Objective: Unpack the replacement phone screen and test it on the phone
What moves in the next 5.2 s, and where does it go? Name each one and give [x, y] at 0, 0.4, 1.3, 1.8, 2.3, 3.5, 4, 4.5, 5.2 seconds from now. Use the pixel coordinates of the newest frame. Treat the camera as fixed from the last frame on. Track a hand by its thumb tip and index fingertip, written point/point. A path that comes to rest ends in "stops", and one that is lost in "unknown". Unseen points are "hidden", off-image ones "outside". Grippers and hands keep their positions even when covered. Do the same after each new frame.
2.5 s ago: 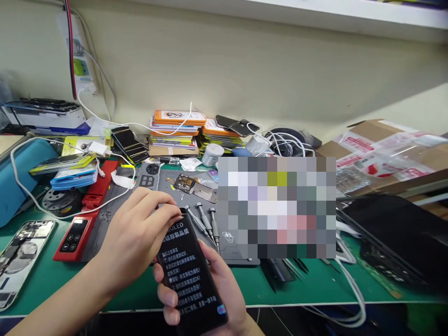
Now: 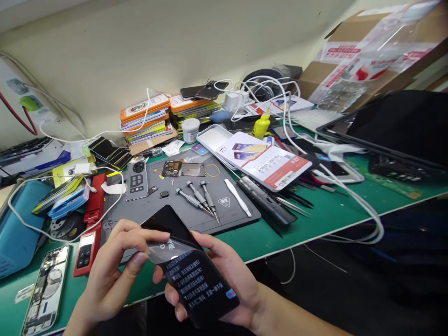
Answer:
black smartphone with replacement screen: [189, 264] [189, 263] [181, 255] [182, 254] [182, 263] [203, 288] [211, 282] [206, 271] [211, 259]
clear protective film with printed text: [192, 274] [192, 272] [177, 261] [177, 260] [179, 268] [201, 295] [209, 291] [205, 276] [209, 260]
left hand: [141, 252]/[146, 258] [146, 249]/[149, 252] [153, 234]/[156, 237] [153, 233]/[156, 236] [153, 235]/[153, 236] [168, 261]/[188, 268] [164, 269]/[184, 275] [167, 255]/[186, 242] [176, 291]/[183, 279]
right hand: [189, 232]/[158, 269] [189, 231]/[160, 271] [184, 229]/[162, 252] [187, 225]/[161, 250] [184, 235]/[158, 257] [199, 246]/[172, 313] [203, 238]/[174, 290] [205, 236]/[177, 278] [225, 231]/[186, 246]

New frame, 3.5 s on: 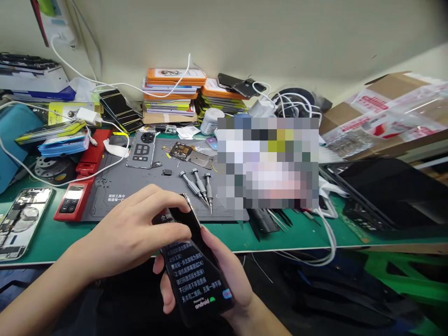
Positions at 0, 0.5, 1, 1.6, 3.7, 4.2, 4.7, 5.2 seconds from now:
black smartphone with replacement screen: [192, 257] [197, 254] [197, 244] [209, 234] [169, 247] [162, 245] [165, 235] [174, 207]
clear protective film with printed text: [192, 261] [197, 261] [198, 247] [207, 235] [170, 248] [174, 241] [176, 229] hidden
left hand: [167, 225]/[187, 236] [158, 232]/[180, 241] [164, 220]/[192, 213] [162, 253]/[169, 246] [123, 254]/[186, 269] [132, 280]/[180, 249] [145, 302]/[165, 220] [164, 248]/[175, 197]
right hand: [197, 222]/[157, 270] [196, 218]/[163, 252] [204, 214]/[167, 244] [231, 215]/[186, 218] [225, 252]/[168, 237] [212, 218]/[201, 192] [191, 231]/[181, 186] [198, 174]/[190, 157]

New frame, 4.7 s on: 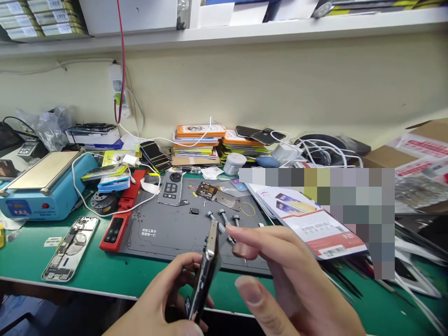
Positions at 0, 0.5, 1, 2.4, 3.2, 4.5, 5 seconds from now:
black smartphone with replacement screen: [204, 275] [215, 247] [214, 234] [191, 215] [190, 214] [188, 216] [188, 219]
clear protective film with printed text: [215, 271] hidden hidden [214, 225] [217, 234] [218, 229] [222, 218]
left hand: outside/[201, 259] [207, 287]/[210, 237] [215, 254]/[223, 225] [175, 208]/[211, 223] [179, 205]/[202, 211] [171, 205]/[209, 214] [169, 208]/[206, 216]
right hand: [237, 270]/[227, 231] [238, 222]/[231, 208] [243, 197]/[237, 192] [244, 209]/[250, 236] [242, 199]/[243, 215] [253, 184]/[245, 186] unknown

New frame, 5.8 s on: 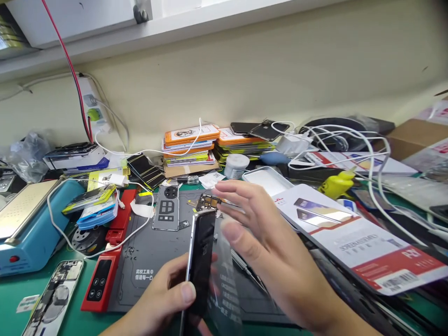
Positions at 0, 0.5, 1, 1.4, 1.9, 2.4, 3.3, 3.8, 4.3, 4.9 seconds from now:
black smartphone with replacement screen: [199, 271] [203, 262] [202, 261] [203, 256] [208, 262] [211, 253] [205, 243] [205, 245] [201, 257] [178, 259]
clear protective film with printed text: [225, 285] [226, 286] [227, 289] [224, 284] [224, 283] hidden hidden hidden [221, 261] [221, 285]
left hand: [192, 287]/[217, 262] [208, 289]/[216, 256] [207, 284]/[211, 250] [209, 287]/[212, 251] [214, 285]/[214, 250] [221, 298]/[214, 255] unknown
right hand: [219, 217]/[214, 189] [205, 235]/[208, 199] [207, 233]/[208, 200] [207, 235]/[208, 202] [210, 238]/[210, 207] [207, 236]/[202, 213] [238, 207]/[216, 201] [217, 227]/[210, 209] [247, 203]/[225, 200] [212, 219]/[198, 201]

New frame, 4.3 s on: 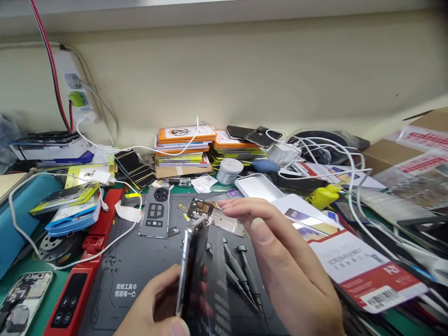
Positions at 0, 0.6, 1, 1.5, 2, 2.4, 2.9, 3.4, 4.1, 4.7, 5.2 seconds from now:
black smartphone with replacement screen: [193, 278] [168, 288] [167, 289] [171, 286] [162, 271] [156, 263] [151, 269] [152, 264] [159, 264] [166, 271] [167, 276]
clear protective film with printed text: [217, 285] [219, 322] [218, 321] [223, 317] [213, 303] [201, 300] [202, 289] [209, 290] [215, 278] [216, 284] [217, 286]
left hand: [190, 329]/[207, 277] [130, 282]/[195, 270] [128, 281]/[192, 272] [132, 276]/[196, 270] [128, 263]/[187, 253] [124, 251]/[182, 243] [116, 259]/[178, 244] [114, 257]/[177, 242] [126, 255]/[184, 242] [133, 260]/[184, 258] [133, 267]/[195, 258]
right hand: [254, 222]/[229, 215] [212, 237]/[195, 213] [210, 245]/[199, 209] [204, 247]/[200, 204] [233, 228]/[229, 252] [216, 317]/[215, 331] [217, 219]/[225, 250] [208, 219]/[208, 228] [228, 213]/[217, 215] [218, 215]/[211, 204] [215, 217]/[209, 213]

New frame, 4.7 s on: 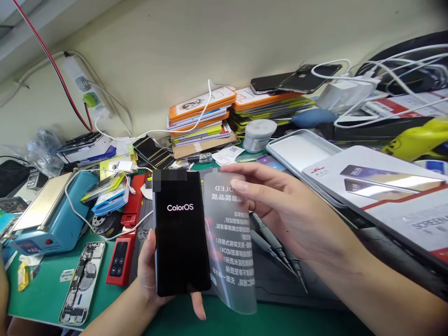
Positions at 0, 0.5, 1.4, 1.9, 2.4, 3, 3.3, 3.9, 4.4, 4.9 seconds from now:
black smartphone with replacement screen: [182, 234] [182, 238] [180, 250] [179, 255] [180, 256] [184, 257] [186, 258] [190, 244] [185, 242] [171, 234]
clear protective film with printed text: [230, 243] [231, 245] [233, 252] [233, 250] [241, 247] [246, 257] [244, 264] [238, 275] [235, 277] [225, 271]
left hand: [153, 227]/[198, 223] [152, 231]/[209, 223] [143, 245]/[210, 237] [139, 261]/[214, 251] [136, 263]/[213, 257] [138, 271]/[208, 251] [144, 273]/[214, 249] [163, 248]/[212, 228] [158, 239]/[209, 228] [138, 232]/[196, 215]
right hand: [229, 180]/[222, 171] [226, 183]/[221, 181] [254, 155]/[251, 167] [243, 165]/[236, 173] [243, 170]/[236, 181] [234, 179]/[226, 188] [235, 197]/[218, 197] [225, 206]/[208, 176] [223, 204]/[204, 175] [231, 174]/[210, 179]

